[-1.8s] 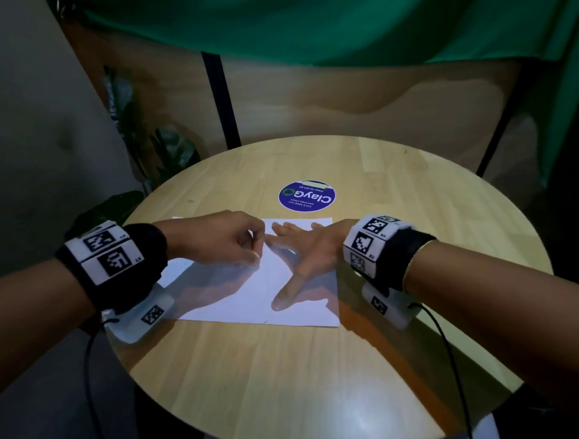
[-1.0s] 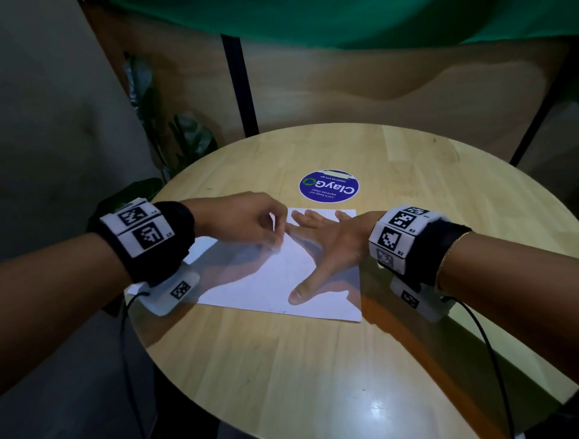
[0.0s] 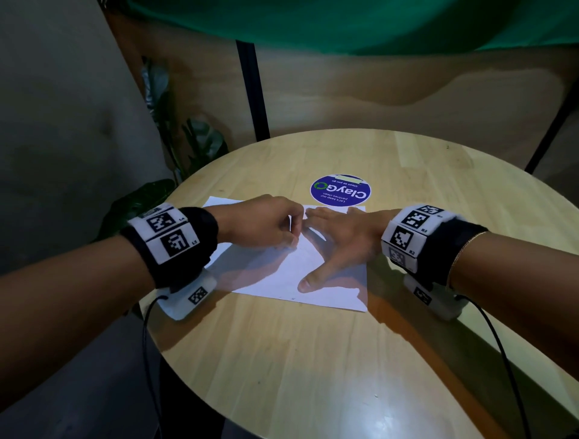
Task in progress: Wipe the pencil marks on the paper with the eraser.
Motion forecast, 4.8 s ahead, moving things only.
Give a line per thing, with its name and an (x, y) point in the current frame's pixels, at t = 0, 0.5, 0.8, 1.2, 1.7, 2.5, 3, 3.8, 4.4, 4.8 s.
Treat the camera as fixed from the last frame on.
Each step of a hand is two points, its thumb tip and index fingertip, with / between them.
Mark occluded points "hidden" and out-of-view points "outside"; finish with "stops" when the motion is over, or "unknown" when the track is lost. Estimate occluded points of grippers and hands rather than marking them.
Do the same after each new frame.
small white eraser: (295, 244) (294, 278) (293, 282) (293, 273) (300, 264) (299, 262) (296, 254) (310, 262) (289, 248) (296, 272)
left hand: (294, 240)/(294, 240) (296, 272)/(293, 271) (297, 275)/(295, 276) (295, 267)/(293, 268) (304, 257)/(304, 258) (302, 258)/(301, 259) (295, 250)/(296, 251) (310, 261)/(308, 258) (293, 245)/(289, 245) (300, 265)/(293, 262)
right hand: (303, 287)/(299, 226) (305, 297)/(299, 223) (307, 299)/(300, 222) (306, 299)/(300, 221) (307, 298)/(299, 227) (307, 298)/(299, 224) (310, 294)/(300, 223) (320, 306)/(303, 228) (311, 284)/(301, 226) (304, 284)/(299, 230)

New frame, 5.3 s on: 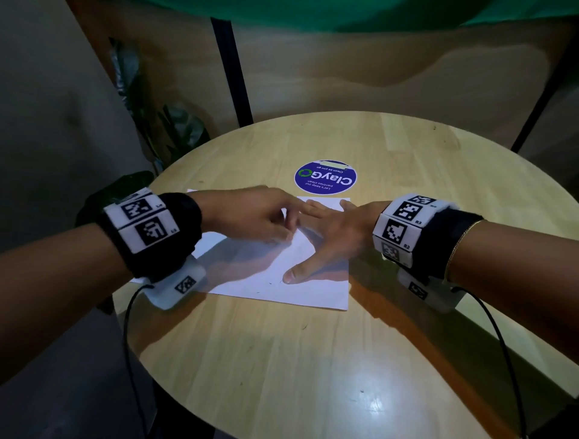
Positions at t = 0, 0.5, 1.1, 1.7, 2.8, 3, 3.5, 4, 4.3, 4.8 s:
small white eraser: (288, 239) (288, 231) (303, 227) (311, 232) (307, 248) (303, 268) (297, 268) (294, 230) (296, 229) (297, 235)
left hand: (289, 238)/(285, 235) (290, 227)/(287, 226) (302, 224)/(299, 222) (312, 228)/(306, 227) (306, 251)/(305, 246) (306, 265)/(299, 258) (299, 263)/(292, 257) (298, 227)/(291, 226) (299, 226)/(294, 225) (300, 233)/(294, 231)
right hand: (285, 278)/(285, 214) (287, 275)/(287, 210) (320, 279)/(310, 216) (312, 284)/(306, 207) (311, 295)/(297, 225) (312, 296)/(295, 232) (312, 297)/(295, 227) (312, 294)/(296, 217) stops

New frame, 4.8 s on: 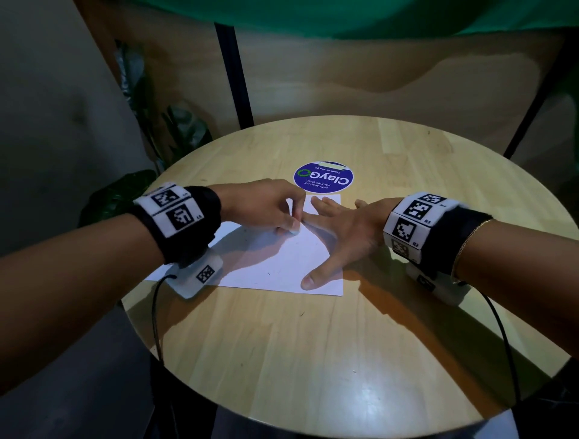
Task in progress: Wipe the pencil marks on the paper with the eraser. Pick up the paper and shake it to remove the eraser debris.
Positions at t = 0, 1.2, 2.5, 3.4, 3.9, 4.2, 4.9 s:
white sheet of paper: (252, 242) (252, 242) (281, 184) (269, 136) (273, 140) (277, 131) (303, 167)
small white eraser: (295, 231) hidden hidden hidden hidden (262, 170) (262, 170)
dark eraser crumbs: hidden (303, 233) (302, 210) (290, 245) stops
left hand: (298, 229)/(292, 227) (219, 172)/(211, 171) (217, 179)/(189, 143) (194, 160)/(190, 151) (191, 163)/(192, 154) (193, 145)/(195, 137) (208, 161)/(209, 155)
right hand: (306, 284)/(296, 213) (353, 236)/(343, 191) (358, 185)/(347, 132) (357, 125)/(356, 117) (355, 147)/(350, 143) (359, 127)/(350, 128) (361, 169)/(351, 159)

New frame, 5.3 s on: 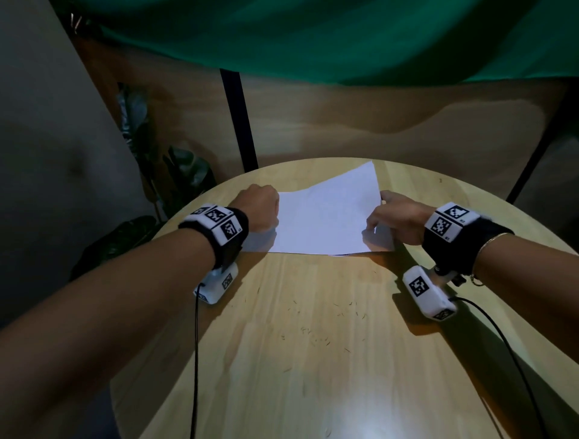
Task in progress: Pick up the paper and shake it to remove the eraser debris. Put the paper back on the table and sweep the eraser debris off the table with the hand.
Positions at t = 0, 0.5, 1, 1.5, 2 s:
dark eraser crumbs: (318, 333) (318, 333) (318, 333) (305, 313) (297, 301)
left hand: (271, 221)/(272, 218) (281, 236)/(281, 225) unknown
right hand: (374, 231)/(364, 213) (379, 247)/(413, 216) unknown

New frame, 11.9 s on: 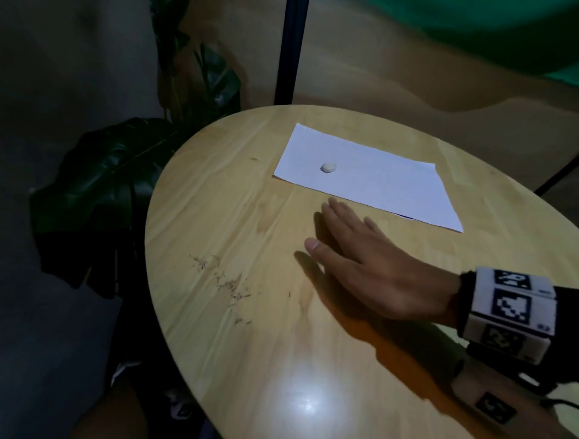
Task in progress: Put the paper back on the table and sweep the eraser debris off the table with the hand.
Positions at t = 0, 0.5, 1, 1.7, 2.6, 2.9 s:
black trash bin with metal rim: hidden (157, 356) (129, 385) (125, 408) (116, 423) (118, 422)
right hand: (310, 242)/(323, 202) (311, 307)/(340, 233) (126, 341)/(213, 246) (131, 339)/(221, 246) (54, 394)/(157, 273) (134, 316)/(172, 225)

